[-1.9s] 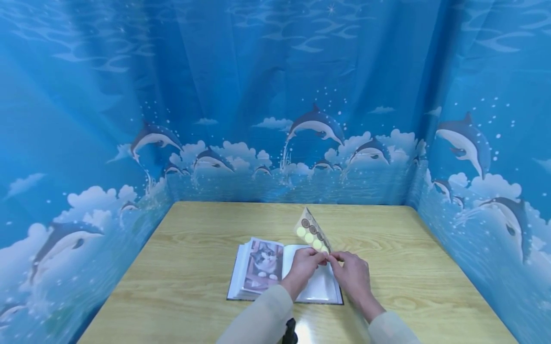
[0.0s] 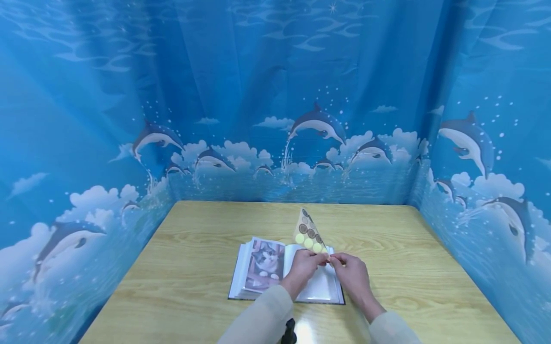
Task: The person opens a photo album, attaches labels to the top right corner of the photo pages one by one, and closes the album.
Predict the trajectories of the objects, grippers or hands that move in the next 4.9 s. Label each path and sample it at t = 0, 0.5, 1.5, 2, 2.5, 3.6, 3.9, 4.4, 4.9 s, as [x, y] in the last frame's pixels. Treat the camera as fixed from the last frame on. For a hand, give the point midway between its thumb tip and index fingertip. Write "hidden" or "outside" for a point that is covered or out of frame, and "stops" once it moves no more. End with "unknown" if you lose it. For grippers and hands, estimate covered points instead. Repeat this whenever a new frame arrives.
sheet of round stickers: [310, 236] [309, 236] [319, 251] [333, 260] [344, 264] [356, 261] stops
round tan sticker: hidden [331, 258] [350, 247] [347, 247] [347, 245] [330, 247] [324, 248] [313, 247] [305, 247]
left hand: [327, 257] [326, 255] [331, 261] [342, 275] [346, 279] [300, 264] [284, 266] [267, 278] [265, 282]
right hand: [330, 259] [332, 258] [357, 248] [353, 248] [352, 246] [334, 249] [328, 248] [319, 246] [310, 245]

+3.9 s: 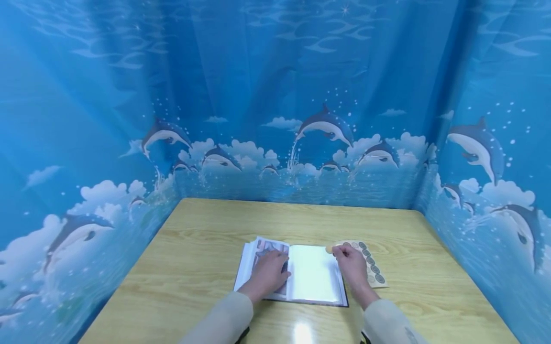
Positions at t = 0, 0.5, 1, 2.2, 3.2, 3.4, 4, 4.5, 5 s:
round tan sticker: [329, 249] [318, 248] [310, 248] [289, 243] [283, 247] [282, 248] hidden hidden hidden
left hand: [288, 266] [271, 278] stops
right hand: [333, 250] [323, 247] [315, 246] [290, 243] [286, 244] [284, 246] [281, 249] [281, 252] [276, 257]

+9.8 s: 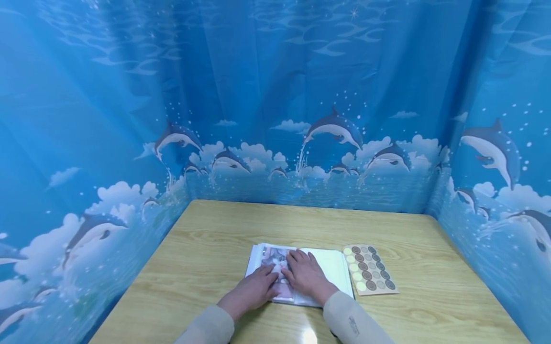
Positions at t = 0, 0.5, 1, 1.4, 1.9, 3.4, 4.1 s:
left hand: [277, 284] [277, 284] [277, 283] [270, 274] [259, 268] [254, 271] [250, 270]
right hand: [284, 262] [288, 263] [304, 261] [319, 259] [340, 261] [339, 280] [334, 274]

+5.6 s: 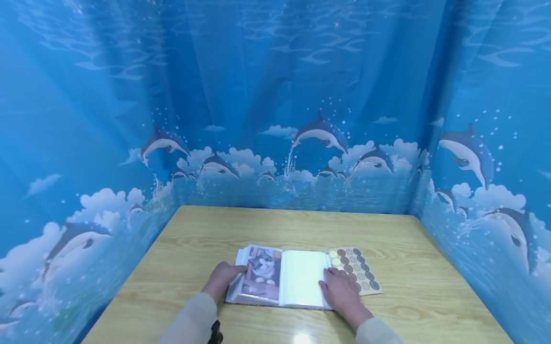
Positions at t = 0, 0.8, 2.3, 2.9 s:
photo album: [282, 277] [281, 278] [293, 274] [300, 276]
left hand: [236, 269] [233, 266] [269, 248] [297, 255]

